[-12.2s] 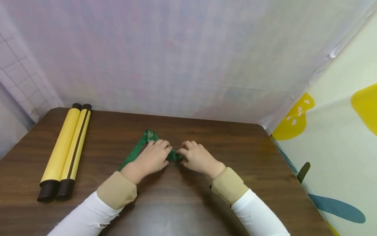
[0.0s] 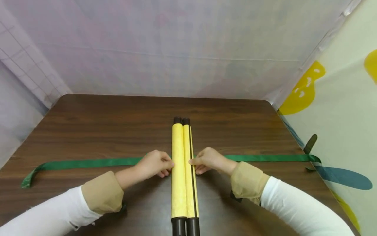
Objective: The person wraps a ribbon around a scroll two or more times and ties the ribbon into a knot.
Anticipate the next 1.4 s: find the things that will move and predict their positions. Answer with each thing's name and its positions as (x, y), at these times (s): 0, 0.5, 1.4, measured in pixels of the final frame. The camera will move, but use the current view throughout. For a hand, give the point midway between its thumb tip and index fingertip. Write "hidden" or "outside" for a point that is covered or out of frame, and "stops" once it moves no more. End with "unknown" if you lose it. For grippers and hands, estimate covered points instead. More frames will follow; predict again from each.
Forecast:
green ribbon with gold pattern: (139, 161) (167, 160) (167, 159)
left hand: (172, 164) (160, 159) (153, 161)
right hand: (190, 162) (200, 157) (203, 157)

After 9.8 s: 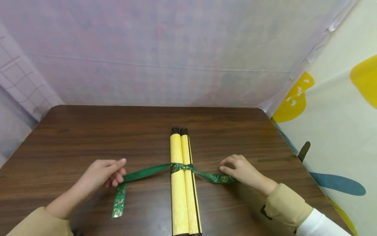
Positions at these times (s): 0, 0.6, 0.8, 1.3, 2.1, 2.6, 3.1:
left hand: (133, 167) (167, 164) (165, 164) (162, 162) (157, 166) (155, 160) unknown
right hand: (218, 169) (194, 174) (196, 176) (199, 175) (207, 175) (210, 168) unknown

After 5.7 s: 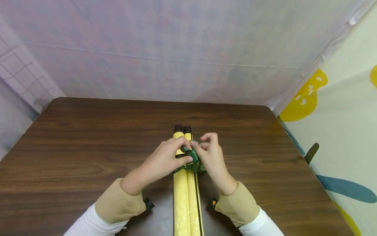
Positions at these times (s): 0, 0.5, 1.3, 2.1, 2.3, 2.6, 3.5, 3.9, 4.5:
left hand: (190, 154) (187, 151) (188, 155) (185, 158) (183, 159) (180, 163) (172, 165) (168, 165) (163, 164)
right hand: (196, 141) (183, 153) (191, 167) (193, 166) (193, 164) (196, 160) (199, 173) (205, 174) (211, 171)

